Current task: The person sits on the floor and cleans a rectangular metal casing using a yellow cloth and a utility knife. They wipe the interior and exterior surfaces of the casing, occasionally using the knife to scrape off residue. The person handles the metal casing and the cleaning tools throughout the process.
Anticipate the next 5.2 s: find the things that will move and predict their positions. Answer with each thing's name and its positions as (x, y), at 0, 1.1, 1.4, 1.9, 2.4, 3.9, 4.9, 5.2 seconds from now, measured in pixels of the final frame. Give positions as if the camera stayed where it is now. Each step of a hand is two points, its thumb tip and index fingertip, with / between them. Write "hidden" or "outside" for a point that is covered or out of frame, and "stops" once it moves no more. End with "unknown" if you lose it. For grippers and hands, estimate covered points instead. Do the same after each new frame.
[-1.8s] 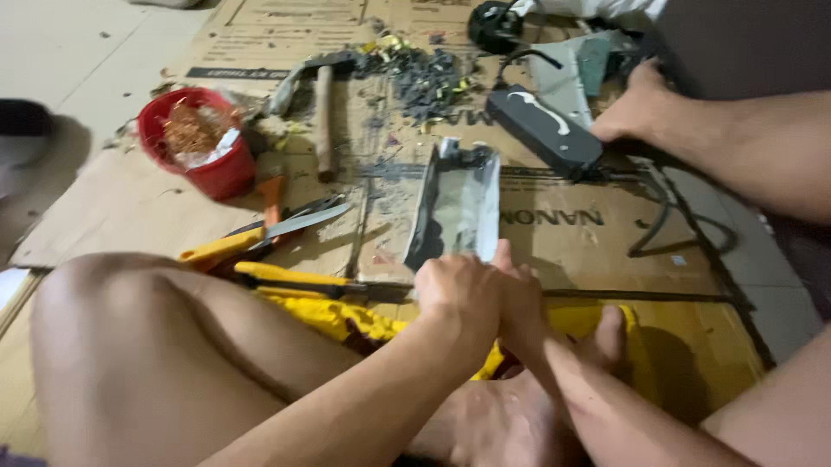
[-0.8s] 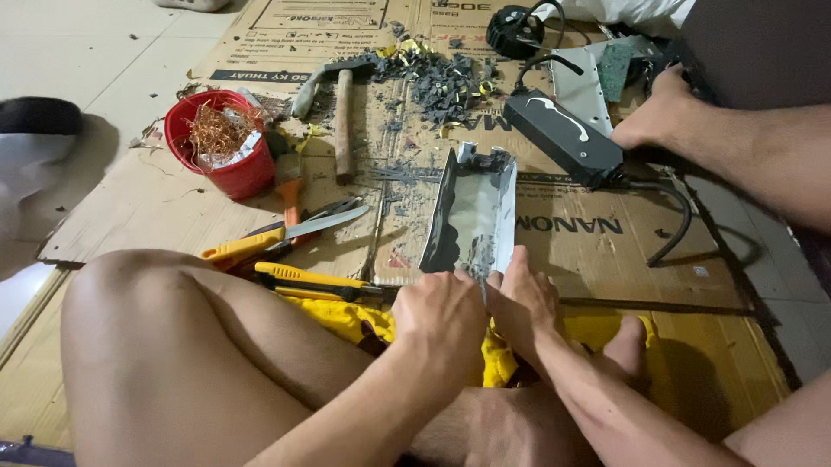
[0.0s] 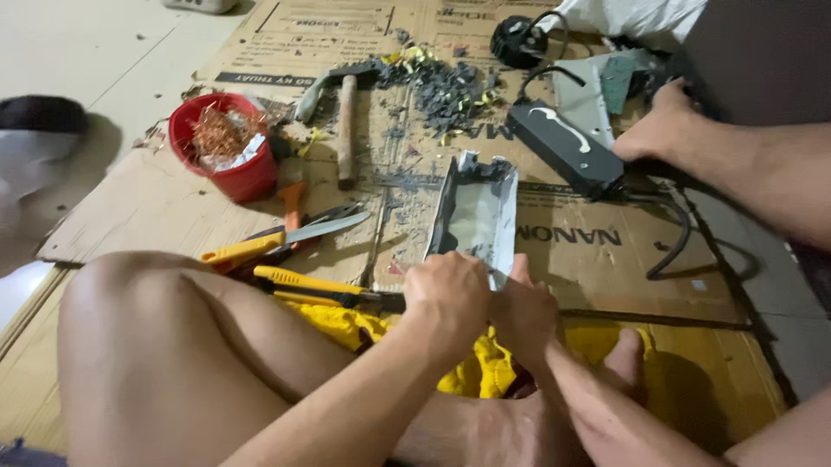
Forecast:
right hand: (483, 289)/(507, 284) (480, 269)/(508, 270) (483, 265)/(508, 271) (477, 285)/(503, 281) (485, 285)/(501, 288) (488, 285)/(507, 278) (488, 296)/(506, 277) (494, 293)/(513, 267)

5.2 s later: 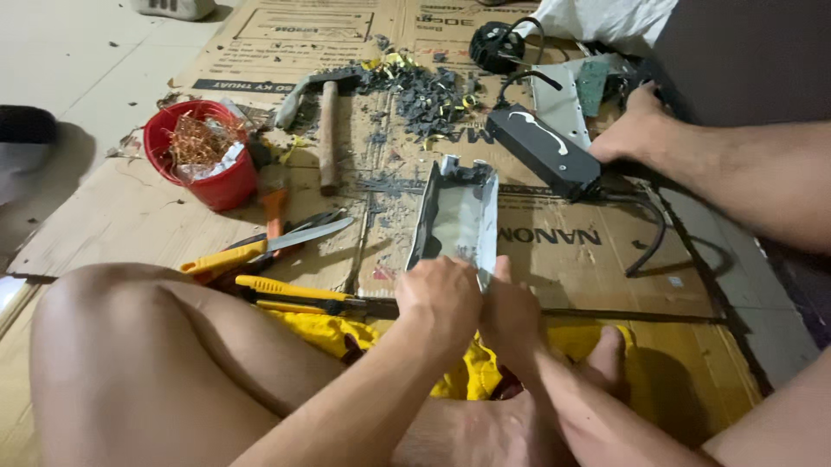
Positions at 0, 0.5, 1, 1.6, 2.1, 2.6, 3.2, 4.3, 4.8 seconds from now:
left hand: (452, 290)/(453, 300) (458, 286)/(452, 295) (493, 279)/(467, 297) (502, 277)/(481, 289) (506, 276)/(483, 293) (490, 278)/(486, 276) (455, 289)/(447, 293) (462, 295)/(451, 291) (452, 279)/(447, 286)
right hand: (478, 295)/(497, 268) (475, 282)/(489, 282) (473, 291)/(493, 277) (486, 253)/(492, 278) (479, 274)/(496, 268) (474, 262)/(486, 271) (477, 300)/(485, 282) (480, 278)/(493, 278) (473, 293)/(485, 278)

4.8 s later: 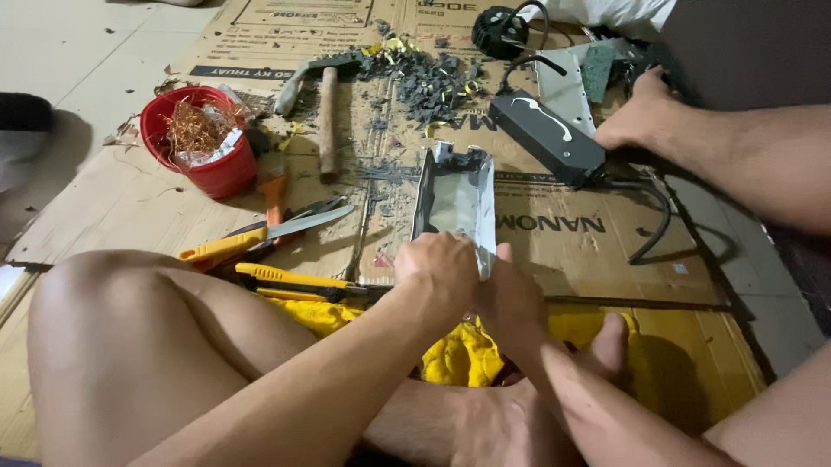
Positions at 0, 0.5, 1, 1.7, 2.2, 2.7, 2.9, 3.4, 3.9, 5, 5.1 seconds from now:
left hand: (453, 268)/(448, 275) (450, 301)/(443, 305) (451, 318)/(444, 303) (449, 308)/(440, 292) (445, 319)/(443, 310) (447, 318)/(440, 297) (451, 324)/(441, 276) (449, 307)/(446, 289) (448, 302)/(443, 292) (450, 281)/(442, 278) (442, 292)/(435, 282)
right hand: (475, 281)/(487, 266) (466, 259)/(498, 263) (465, 276)/(498, 261) (462, 275)/(494, 254) (464, 275)/(495, 264) (462, 276)/(495, 266) (480, 263)/(499, 280) (468, 274)/(500, 250) (500, 235)/(504, 264) (478, 238)/(484, 278) (482, 238)/(485, 276)

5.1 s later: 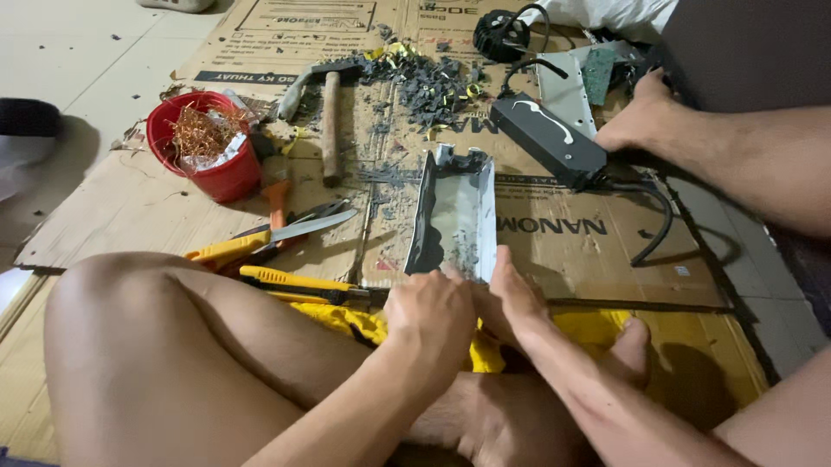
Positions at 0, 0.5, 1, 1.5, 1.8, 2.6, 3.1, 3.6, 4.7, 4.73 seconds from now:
left hand: (447, 296)/(440, 285) (459, 331)/(460, 290) (462, 324)/(460, 312) (460, 323)/(462, 304) (458, 321)/(460, 278) (469, 327)/(463, 282) (463, 323)/(459, 274) (460, 298)/(455, 288) (469, 296)/(464, 298) (469, 293)/(467, 296)
right hand: (487, 242)/(491, 279) (478, 285)/(502, 264) (484, 279)/(503, 266) (481, 279)/(500, 265) (479, 281)/(499, 263) (485, 279)/(503, 268) (486, 275)/(503, 265) (505, 245)/(484, 290) (461, 280)/(479, 274) (462, 282)/(481, 273)

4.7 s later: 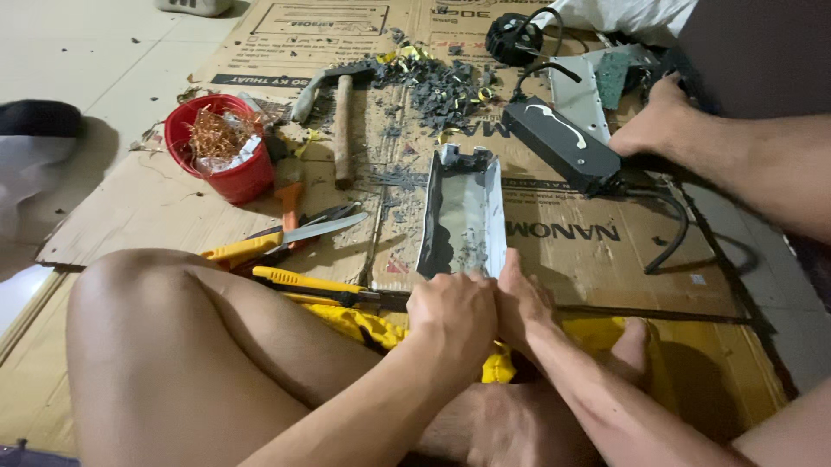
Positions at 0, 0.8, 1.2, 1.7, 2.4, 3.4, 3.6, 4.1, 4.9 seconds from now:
rectangular metal casing: (462, 222) (469, 229) (473, 229) (470, 229) (452, 245) (450, 247) (449, 250) (456, 249) (457, 253)
yellow-handled knife: (283, 237) (283, 237) (283, 237) (263, 203) (295, 212) (378, 258) (378, 247) (388, 241) (389, 236)
small screwdriver with amber handle: hidden (325, 224) (334, 228) (340, 255) stops
left hand: (470, 299)/(468, 302) (323, 236)/(322, 217) (346, 309)/(353, 293) (338, 242)/(328, 241) (298, 215)/(281, 207) (416, 271)/(404, 274) (414, 262)/(401, 263) (427, 259)/(415, 263) (429, 251)/(423, 259)
right hand: (463, 287)/(482, 278) (504, 273)/(512, 265) (508, 275)/(515, 272) (509, 271)/(517, 272) (501, 277)/(505, 277) (488, 287)/(498, 279) (484, 289)/(492, 285) (510, 289)/(514, 300) (482, 285)/(499, 290)

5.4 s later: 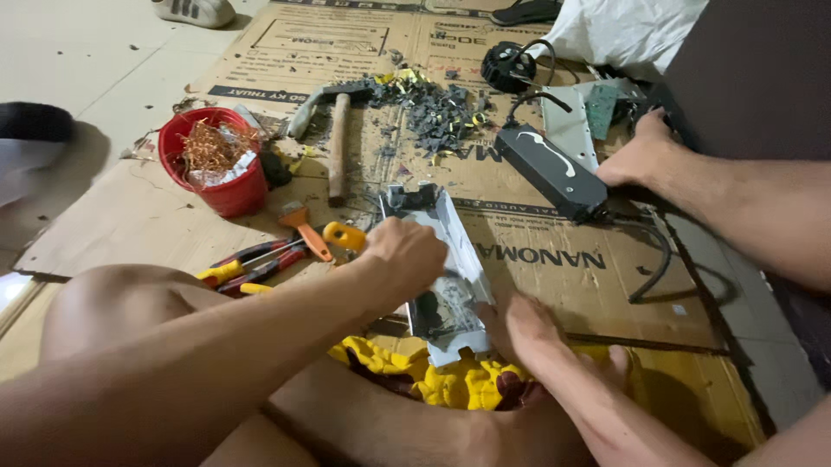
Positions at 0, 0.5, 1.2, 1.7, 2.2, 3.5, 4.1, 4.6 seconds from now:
rectangular metal casing: (448, 271) (446, 272) (441, 267) (438, 261) (445, 264) (438, 259) (471, 259) (453, 251)
yellow-handled knife: (380, 249) (379, 256) (361, 251) (367, 269) (366, 267) (369, 265) (372, 305) (346, 327)
left hand: (414, 268)/(405, 271) (427, 267)/(412, 273) (414, 265)/(403, 269) (421, 294)/(405, 296) (411, 276)/(410, 289) (418, 276)/(411, 284) (437, 298)/(430, 315) (412, 309)/(406, 316)
right hand: (467, 313)/(478, 319) (499, 326)/(500, 334) (476, 322)/(496, 326) (484, 305)/(490, 308) (498, 310)/(490, 323) (492, 290)/(487, 302) (495, 310)/(493, 327) (493, 285)/(482, 276)

